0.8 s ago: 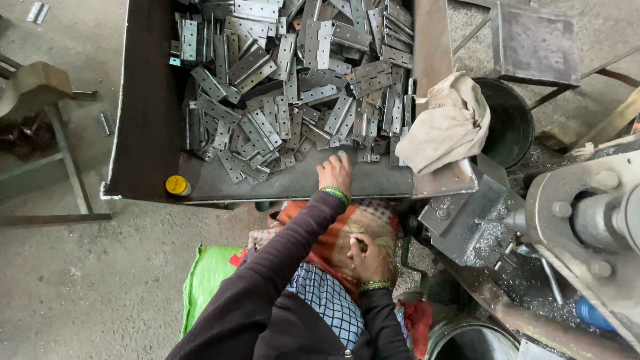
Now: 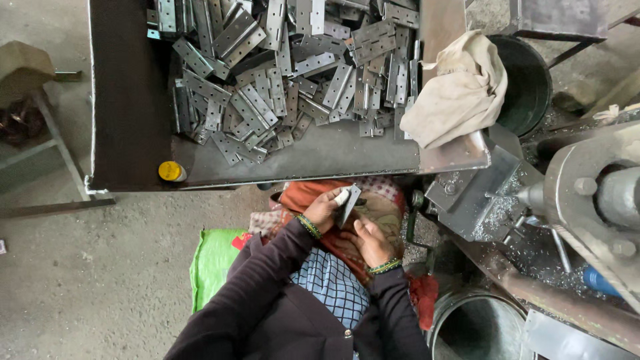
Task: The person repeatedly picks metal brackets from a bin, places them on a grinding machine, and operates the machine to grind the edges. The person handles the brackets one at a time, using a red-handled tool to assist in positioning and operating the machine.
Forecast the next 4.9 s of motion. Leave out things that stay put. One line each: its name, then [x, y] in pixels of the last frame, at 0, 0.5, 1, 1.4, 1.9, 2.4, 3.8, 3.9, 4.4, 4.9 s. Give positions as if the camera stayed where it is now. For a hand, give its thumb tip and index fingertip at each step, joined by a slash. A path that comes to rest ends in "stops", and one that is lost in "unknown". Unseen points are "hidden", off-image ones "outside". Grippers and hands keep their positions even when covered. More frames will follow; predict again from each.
perforated metal hinge bracket: [349, 204] [337, 200] [345, 205] [343, 201] [346, 205] [345, 198] [411, 212] [453, 226] [432, 208] [452, 215]
left hand: [350, 190]/[361, 183] [350, 197]/[354, 189] [342, 195]/[351, 177] [344, 193]/[352, 178] [343, 191]/[354, 181] [352, 198]/[355, 179] [343, 190]/[354, 178] [347, 191]/[357, 179] [346, 183]/[355, 179] [402, 224]/[404, 205]
right hand: [356, 221]/[346, 206] [340, 220]/[337, 211] [354, 214]/[344, 209] [344, 218]/[337, 209] [347, 218]/[339, 222] [343, 217]/[345, 213] [414, 236]/[404, 240] [447, 249]/[434, 251] [432, 225]/[423, 228] [442, 259]/[449, 259]

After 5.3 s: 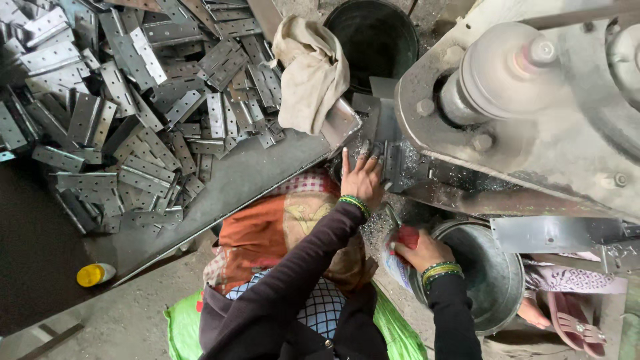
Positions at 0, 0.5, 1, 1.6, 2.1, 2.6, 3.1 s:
perforated metal hinge bracket: [390, 163] [390, 157] [392, 162] [389, 155] [391, 146] [388, 136] [384, 123]
red cloth-wrapped lever handle: [406, 239] [406, 238] [404, 239] [399, 245] [397, 247] [394, 248] [402, 243]
left hand: [379, 187]/[380, 161] [380, 181]/[381, 159] [379, 187]/[381, 163] [378, 180]/[379, 159] [380, 169]/[383, 151] [380, 155]/[387, 135] [381, 141]/[386, 128]
right hand: [395, 248]/[414, 239] [390, 246]/[410, 241] [388, 243]/[407, 237] [384, 247]/[401, 239] [382, 248]/[403, 240] [382, 249]/[401, 242] [388, 245]/[407, 239]

